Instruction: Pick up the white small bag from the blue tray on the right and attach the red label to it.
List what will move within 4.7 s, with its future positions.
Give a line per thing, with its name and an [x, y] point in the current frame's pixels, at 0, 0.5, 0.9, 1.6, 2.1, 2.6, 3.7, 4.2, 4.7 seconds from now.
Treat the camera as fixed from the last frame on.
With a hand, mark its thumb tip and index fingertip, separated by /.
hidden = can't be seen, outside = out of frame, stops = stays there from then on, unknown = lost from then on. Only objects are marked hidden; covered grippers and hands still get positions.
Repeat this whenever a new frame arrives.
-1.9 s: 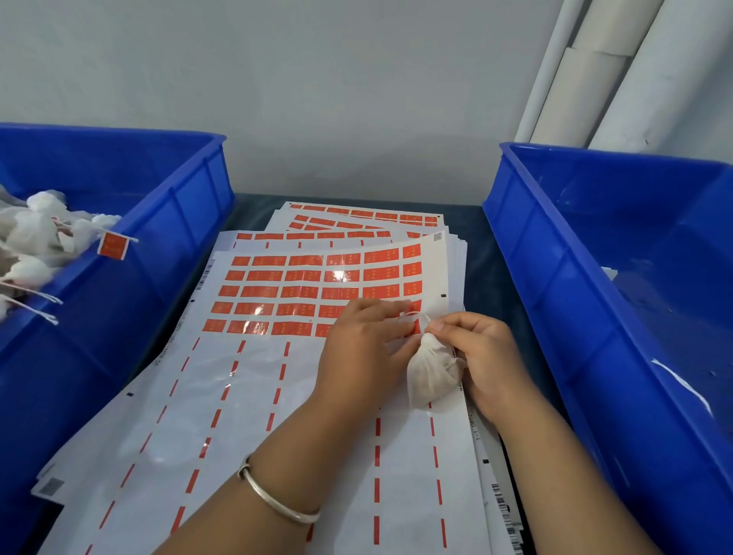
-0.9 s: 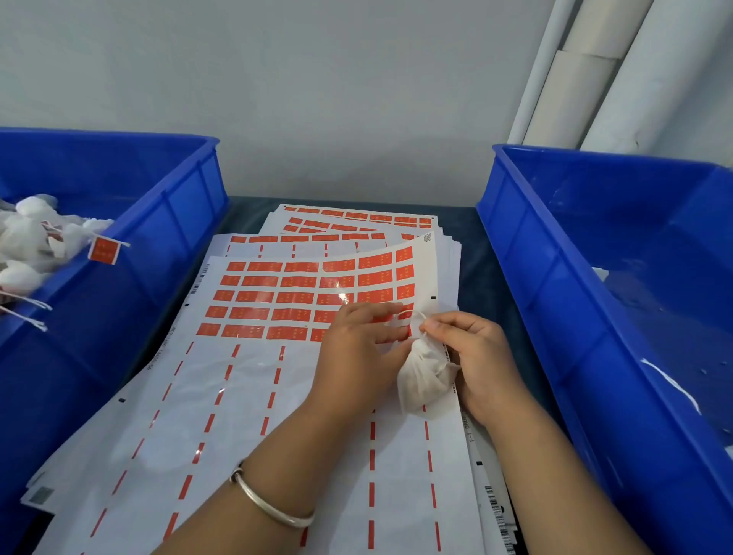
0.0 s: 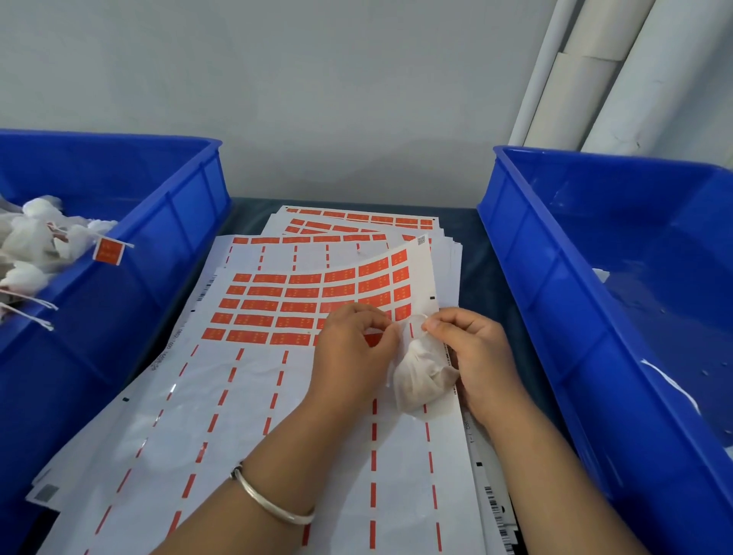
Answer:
small white drawstring bag: [423, 373] [428, 365] [393, 383] [391, 414] [384, 412] [381, 409] [389, 411] [391, 412] [384, 404]
red label: [392, 331] [367, 320] [385, 292] [416, 313] [415, 321] [424, 327] [429, 335] [422, 335] [408, 323]
left hand: [397, 318]/[396, 318] [349, 297]/[360, 307] [366, 291]/[380, 295] [399, 303]/[418, 322] [397, 305]/[405, 328] [410, 314]/[416, 325] [439, 336]/[426, 329] [435, 341]/[426, 336] [410, 313]/[412, 322]
right hand: [422, 320]/[418, 326] [446, 290]/[441, 295] [423, 306]/[418, 305] [424, 305]/[418, 300] [430, 307]/[423, 300] [426, 302]/[423, 301] [428, 302]/[421, 303] [417, 306]/[415, 306] [410, 307]/[422, 283]

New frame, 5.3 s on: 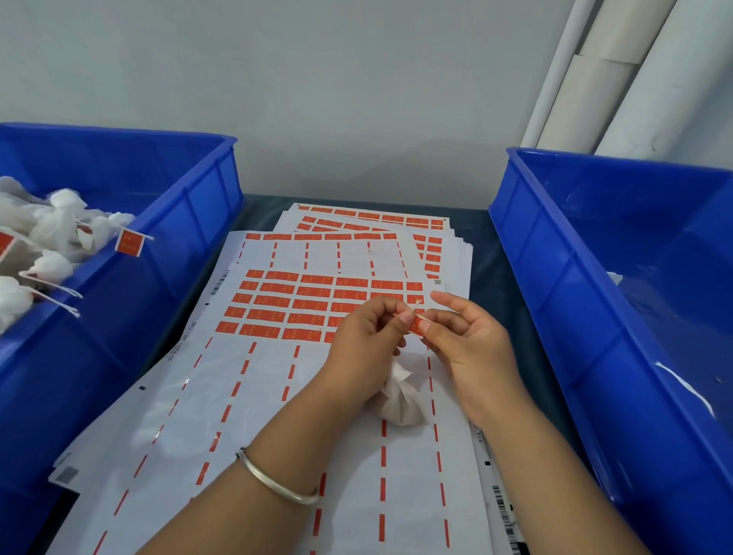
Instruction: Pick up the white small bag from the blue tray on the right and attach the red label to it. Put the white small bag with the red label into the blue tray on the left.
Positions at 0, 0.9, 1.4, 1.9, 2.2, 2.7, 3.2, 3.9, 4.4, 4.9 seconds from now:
small white drawstring bag: [397, 398] [403, 322] [272, 98] outside outside hidden hidden hidden hidden hidden
small white drawstring bag: hidden hidden hidden hidden hidden hidden outside outside outside [566, 294]
red label: [417, 324] [402, 292] [242, 1] hidden hidden hidden hidden hidden hidden hidden
white sheet of red labels: [307, 383] [307, 383] [307, 383] [307, 383] [307, 383] [307, 383] [325, 400] [327, 397] [335, 392] [335, 392]
left hand: [410, 305]/[417, 311] [406, 303]/[413, 293] [269, 26]/outside outside outside outside [395, 481]/[386, 391] [422, 478]/[394, 381] [425, 478]/[396, 384] [397, 398]/[393, 366]
right hand: [416, 312]/[430, 293] [447, 306]/[450, 295] [439, 312]/[435, 308] [423, 317]/[416, 315] [417, 313]/[408, 325] [366, 320]/[359, 331] [726, 302]/[694, 304] outside outside [610, 222]/[603, 245]

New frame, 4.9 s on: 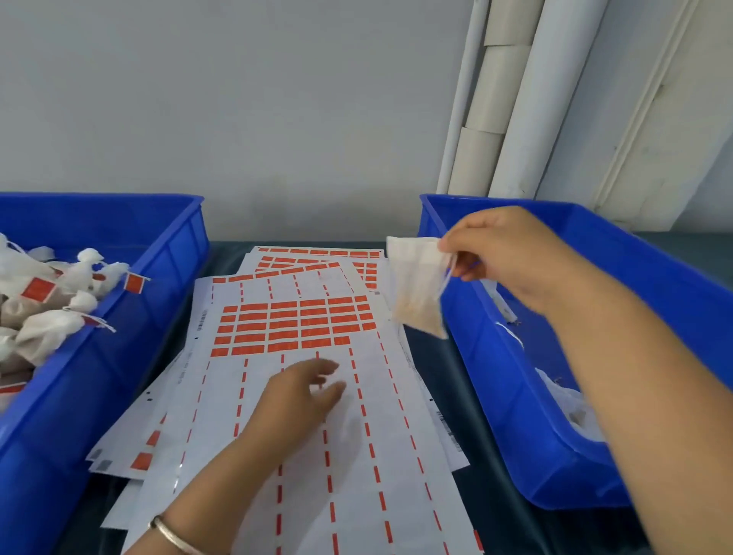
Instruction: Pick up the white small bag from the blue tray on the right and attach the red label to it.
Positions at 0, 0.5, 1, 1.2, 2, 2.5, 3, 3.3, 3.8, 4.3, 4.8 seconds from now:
small white drawstring bag: [418, 284] [339, 297] [339, 326] [349, 326] [338, 356] [359, 331] [344, 344] [335, 360] [335, 341] stops
left hand: [345, 378]/[341, 358] [352, 315]/[340, 314] [361, 364]/[364, 369] [366, 374]/[370, 377] [263, 304]/[273, 305] [307, 334]/[309, 339] [329, 343]/[329, 347] [327, 333]/[329, 337] [317, 325]/[323, 329] [327, 330]/[330, 335] [328, 331]/[328, 339]
right hand: [441, 245]/[438, 258] [342, 297]/[348, 297] [350, 316]/[347, 315] [360, 314]/[362, 311] [316, 351]/[322, 362] [345, 311]/[338, 312] [331, 349]/[333, 349] [319, 364]/[314, 362] [319, 343]/[324, 338] [322, 327]/[325, 317] [329, 327]/[321, 319]

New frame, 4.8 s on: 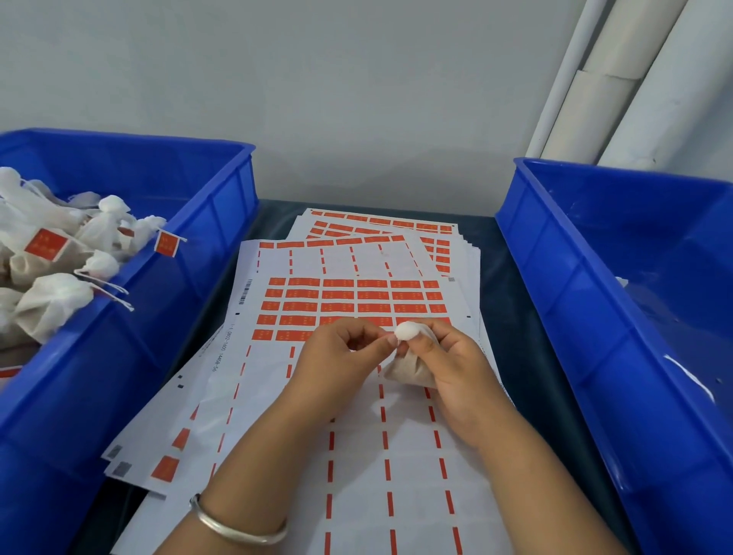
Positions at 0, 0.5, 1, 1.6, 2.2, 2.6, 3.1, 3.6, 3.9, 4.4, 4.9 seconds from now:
small white drawstring bag: [410, 356] [419, 358] [411, 360] [417, 354] [420, 367] [424, 385] [454, 336] [395, 370] [397, 367] [403, 359] [404, 358]
left hand: [399, 329]/[400, 342] [412, 345]/[413, 343] [408, 342]/[402, 340] [411, 337]/[402, 335] [304, 284]/[307, 289] [312, 279]/[316, 281] [352, 318]/[358, 324] [383, 316]/[389, 320] [374, 315]/[383, 320] [381, 333]/[390, 343] [382, 331]/[387, 341]
right hand: [408, 330]/[393, 314] [409, 323]/[396, 322] [401, 326]/[393, 329] [413, 316]/[406, 319] [402, 351]/[403, 324] [394, 362]/[386, 368] [451, 307]/[428, 296] [368, 371]/[369, 364] [374, 357]/[373, 357] [383, 336]/[382, 333] [392, 331]/[385, 334]

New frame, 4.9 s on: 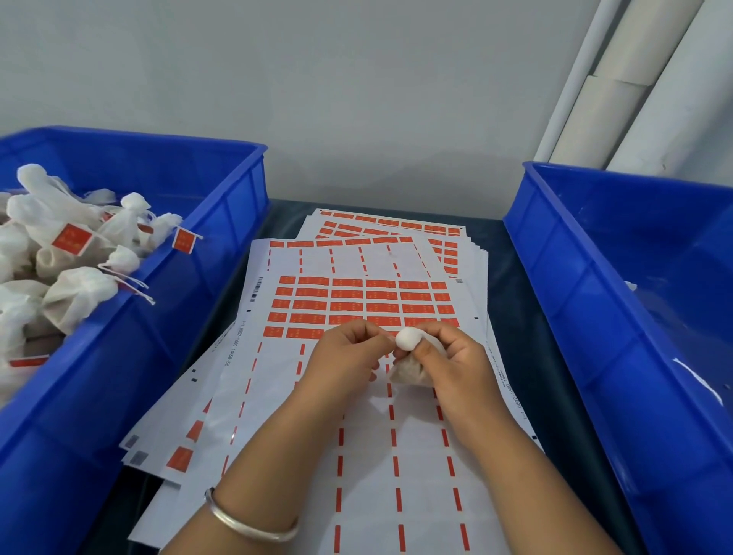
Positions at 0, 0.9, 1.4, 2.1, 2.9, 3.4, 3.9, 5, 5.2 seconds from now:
small white drawstring bag: [413, 357] [422, 367] [423, 365] [401, 392] [481, 378] [472, 382] stops
left hand: [391, 330]/[397, 340] [419, 342]/[413, 341] [392, 328]/[392, 322] [380, 301]/[387, 293] [435, 343]/[410, 308] [433, 345]/[413, 313] [432, 330]/[419, 333] [403, 311]/[406, 333] [390, 300]/[398, 315]
right hand: [402, 331]/[396, 333] [409, 336]/[405, 325] [409, 332]/[408, 325] [384, 349]/[370, 326] [482, 310]/[466, 312] [464, 314]/[449, 315] [461, 314]/[448, 315] [466, 315]/[453, 313] [480, 309]/[469, 305]

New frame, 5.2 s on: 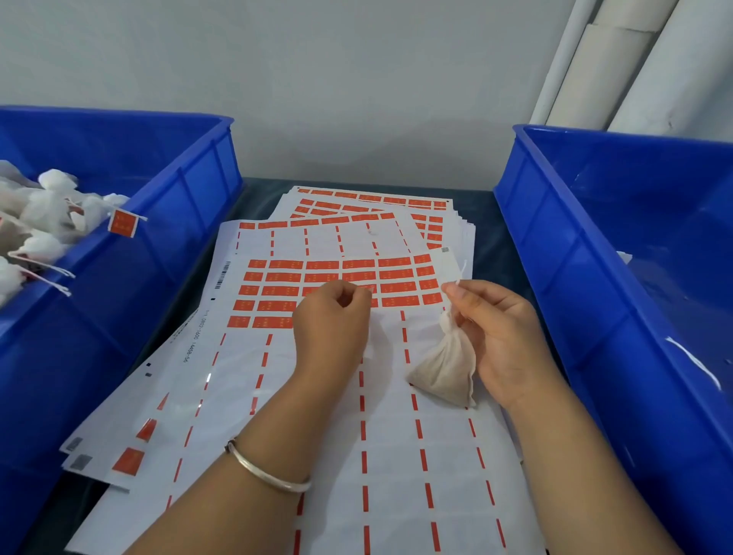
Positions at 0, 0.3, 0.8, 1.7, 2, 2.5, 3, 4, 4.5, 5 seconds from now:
small white drawstring bag: [446, 366] [423, 355] [390, 373] [392, 376] [395, 381] [396, 382] [395, 374] [399, 367] [240, 302] hidden
red label: hidden [373, 278] [417, 300] [438, 319] [437, 315] [434, 314] [430, 315] [418, 319] [234, 167] hidden
left hand: [362, 281]/[370, 297] [355, 265]/[368, 275] [396, 283]/[406, 299] [424, 303]/[426, 312] [441, 314]/[429, 314] [439, 316]/[430, 320] [416, 278]/[428, 314] [429, 325]/[430, 341] [304, 176]/[295, 192] unknown
right hand: [452, 289]/[441, 284] [441, 293]/[423, 292] [431, 288]/[426, 288] [445, 282]/[440, 282] [446, 284]/[438, 284] [443, 286]/[436, 284] [445, 290]/[429, 281] [421, 306]/[415, 302] [441, 289]/[441, 276] [417, 302]/[414, 301]

